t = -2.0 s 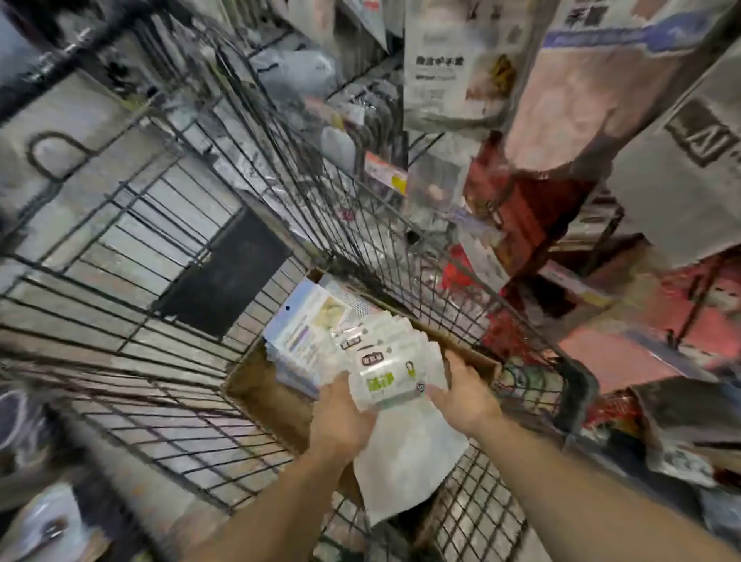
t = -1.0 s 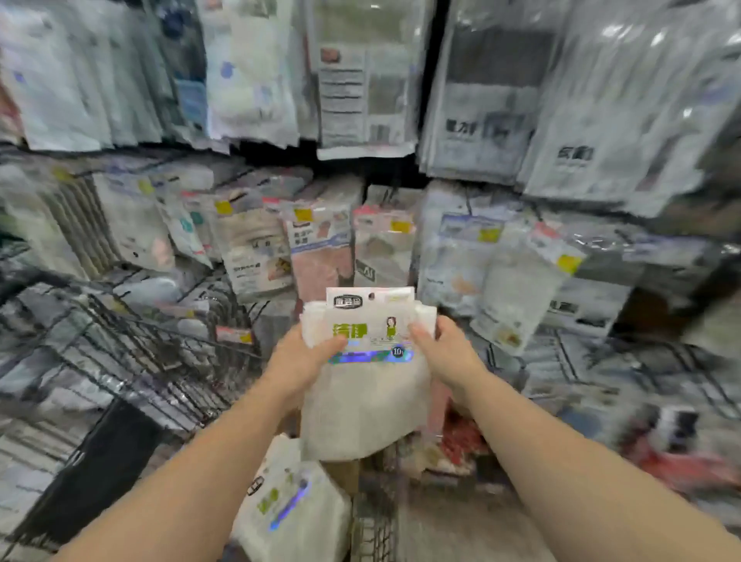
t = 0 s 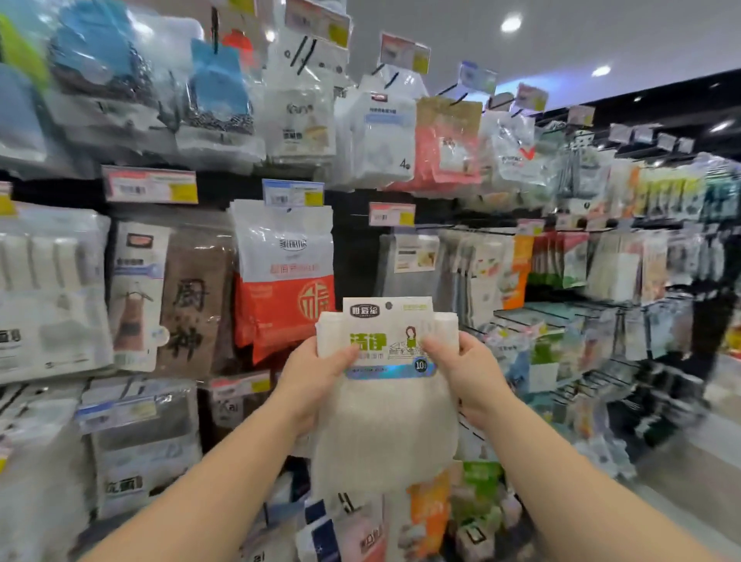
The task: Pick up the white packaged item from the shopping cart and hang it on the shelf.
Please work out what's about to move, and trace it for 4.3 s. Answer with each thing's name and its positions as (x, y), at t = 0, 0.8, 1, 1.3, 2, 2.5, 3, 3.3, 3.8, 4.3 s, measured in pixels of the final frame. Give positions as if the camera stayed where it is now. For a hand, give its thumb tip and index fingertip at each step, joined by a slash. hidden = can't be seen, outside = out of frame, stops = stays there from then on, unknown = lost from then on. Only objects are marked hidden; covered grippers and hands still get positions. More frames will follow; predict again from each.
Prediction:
white cloth pack with green label: (386, 396) (382, 289) (382, 281) (377, 279) (371, 278) (377, 275) (363, 281) stops
left hand: (358, 350)/(355, 338) (363, 254)/(360, 257) (364, 246)/(361, 248) (361, 244)/(357, 246) (356, 257)/(350, 259) (377, 281)/(351, 262) (63, 481)/outside unknown
right hand: (420, 341)/(422, 339) (408, 249)/(406, 252) (409, 239)/(406, 241) (406, 236)/(403, 239) (393, 241)/(393, 246) (400, 257)/(417, 249) (82, 471)/(98, 403) unknown

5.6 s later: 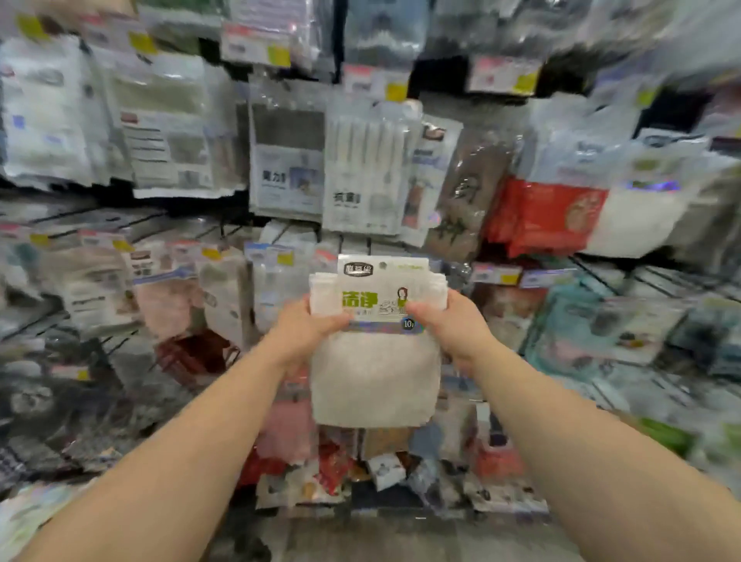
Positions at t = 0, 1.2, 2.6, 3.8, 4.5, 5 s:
white cloth pack with green label: (376, 343) (657, 223) (653, 203) stops
white cloth pack with green label: hidden hidden hidden (99, 504) (123, 554) (86, 455)
left hand: (352, 321)/(348, 308) (653, 175)/(647, 177) (598, 211)/(573, 190) (49, 502)/outside (79, 556)/(55, 560) (49, 444)/(48, 442)
right hand: (405, 311)/(408, 299) (721, 181)/(723, 183) (611, 214)/(608, 191) (112, 439)/(109, 423) (124, 501)/(131, 491) (118, 433)/(139, 419)

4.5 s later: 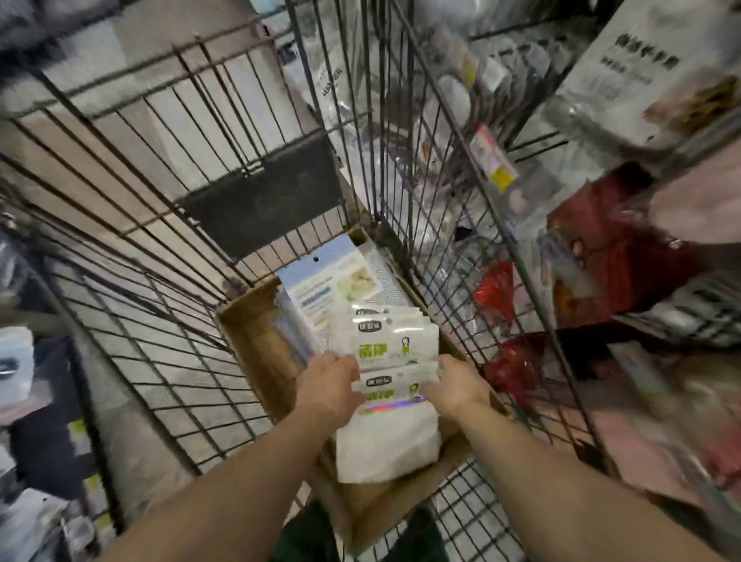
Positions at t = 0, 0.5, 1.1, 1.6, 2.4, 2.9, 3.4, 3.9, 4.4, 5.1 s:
white cloth pack with green label: (389, 423) (455, 396) hidden hidden hidden hidden hidden hidden hidden hidden
left hand: (365, 391)/(351, 378) (440, 362)/(436, 334) unknown
right hand: (422, 383)/(430, 365) (516, 426)/(543, 406) unknown

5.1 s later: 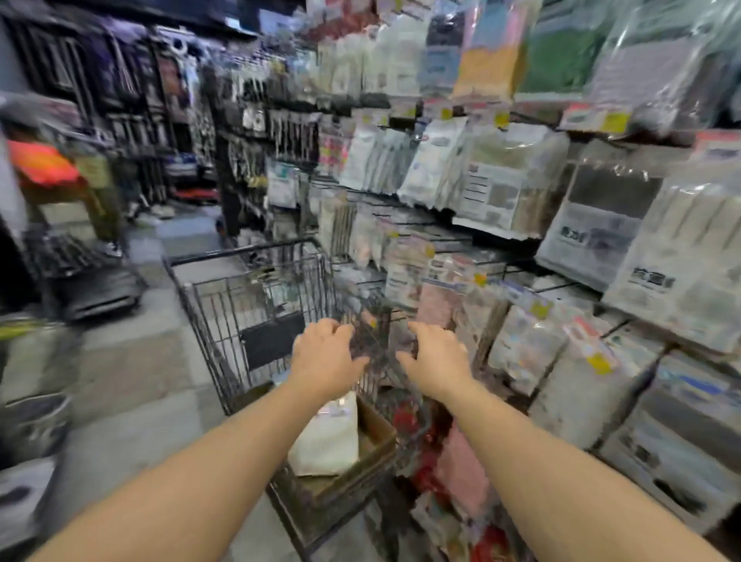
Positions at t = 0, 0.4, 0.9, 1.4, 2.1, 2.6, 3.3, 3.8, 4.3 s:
white cloth pack with green label: (325, 431) (325, 431) (325, 431) (325, 433) (361, 374) (659, 515) outside hidden hidden
left hand: (370, 351)/(349, 328) (313, 359)/(298, 337) (316, 390)/(302, 378) (308, 412)/(301, 404) (347, 356)/(350, 356) (636, 433)/(637, 424) outside unknown
right hand: (395, 348)/(408, 322) (349, 353)/(358, 337) (350, 387)/(356, 382) (340, 404)/(357, 392) (380, 367)/(389, 372) outside unknown

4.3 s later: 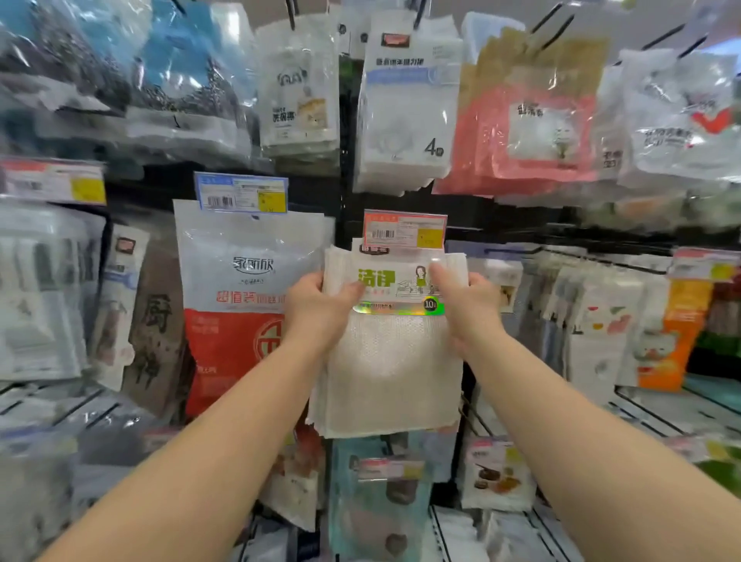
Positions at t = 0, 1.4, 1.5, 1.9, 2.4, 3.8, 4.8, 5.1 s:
white cloth pack with green label: (394, 338) hidden hidden hidden hidden hidden (338, 271) (338, 271)
white cloth pack with green label: outside outside outside outside outside outside (350, 408) (379, 374)
left hand: (360, 280)/(350, 280) outside unknown
right hand: (431, 263)/(433, 274) outside unknown

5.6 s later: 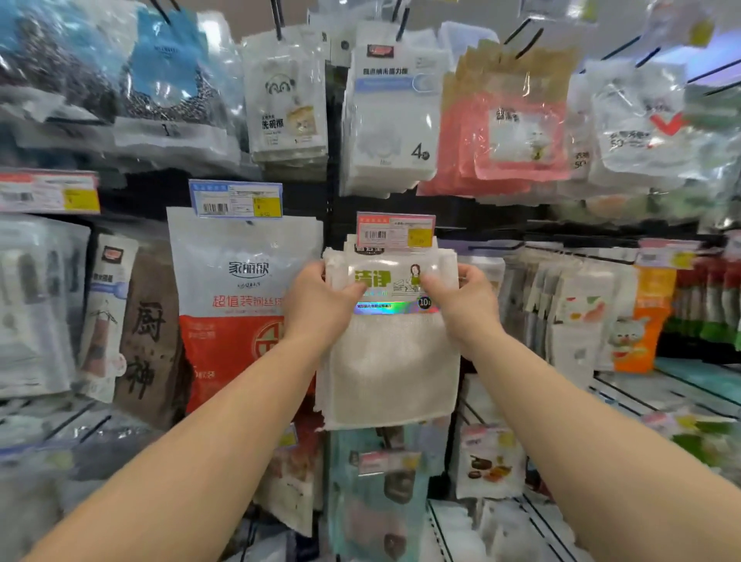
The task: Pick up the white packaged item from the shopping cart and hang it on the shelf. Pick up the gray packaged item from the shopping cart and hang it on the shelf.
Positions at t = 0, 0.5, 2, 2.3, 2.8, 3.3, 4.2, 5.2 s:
left hand: (366, 278)/(349, 273) (359, 282)/(344, 278) outside unknown
right hand: (421, 272)/(438, 266) (416, 274)/(432, 275) outside unknown

